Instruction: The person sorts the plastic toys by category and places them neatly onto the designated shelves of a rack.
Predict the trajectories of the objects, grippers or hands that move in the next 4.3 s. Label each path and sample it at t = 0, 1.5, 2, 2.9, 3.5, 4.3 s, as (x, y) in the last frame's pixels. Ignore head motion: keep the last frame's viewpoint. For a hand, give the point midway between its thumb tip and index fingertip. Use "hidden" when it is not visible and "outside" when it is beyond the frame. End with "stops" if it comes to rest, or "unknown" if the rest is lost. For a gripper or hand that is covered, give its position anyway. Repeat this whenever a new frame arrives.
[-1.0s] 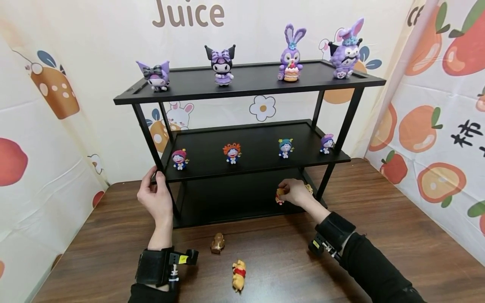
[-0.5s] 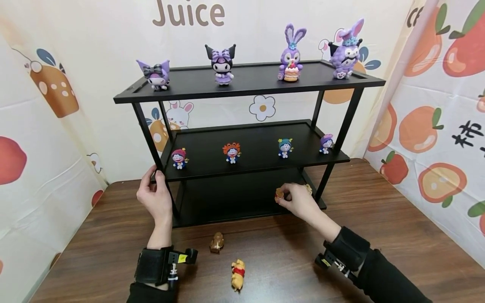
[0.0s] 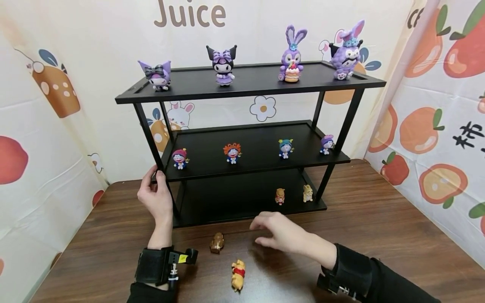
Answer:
yellow Pooh figurine with red shirt: (238, 274) hidden (244, 263) (248, 263) (253, 252) (255, 253)
right hand: (253, 237) (236, 287) (243, 270) (246, 270) (250, 257) (250, 260)

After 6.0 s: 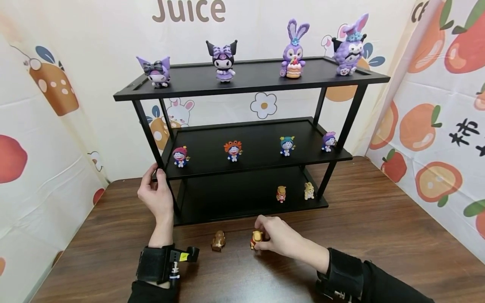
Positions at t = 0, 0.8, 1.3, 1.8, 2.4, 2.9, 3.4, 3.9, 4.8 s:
yellow Pooh figurine with red shirt: (256, 240) (253, 233) (244, 213) (238, 201) stops
right hand: (256, 241) (252, 236) (243, 214) (236, 202) (235, 201) (235, 199) (254, 193) (301, 171) (334, 163)

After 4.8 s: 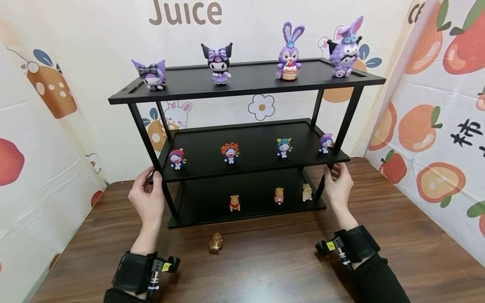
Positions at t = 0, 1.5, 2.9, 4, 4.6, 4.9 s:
dark brown animal figurine: (216, 243) (217, 245) (211, 239) (205, 238) (198, 215) (195, 209)
left hand: (152, 170) (219, 238) (214, 241) (209, 239) (199, 215) (195, 209)

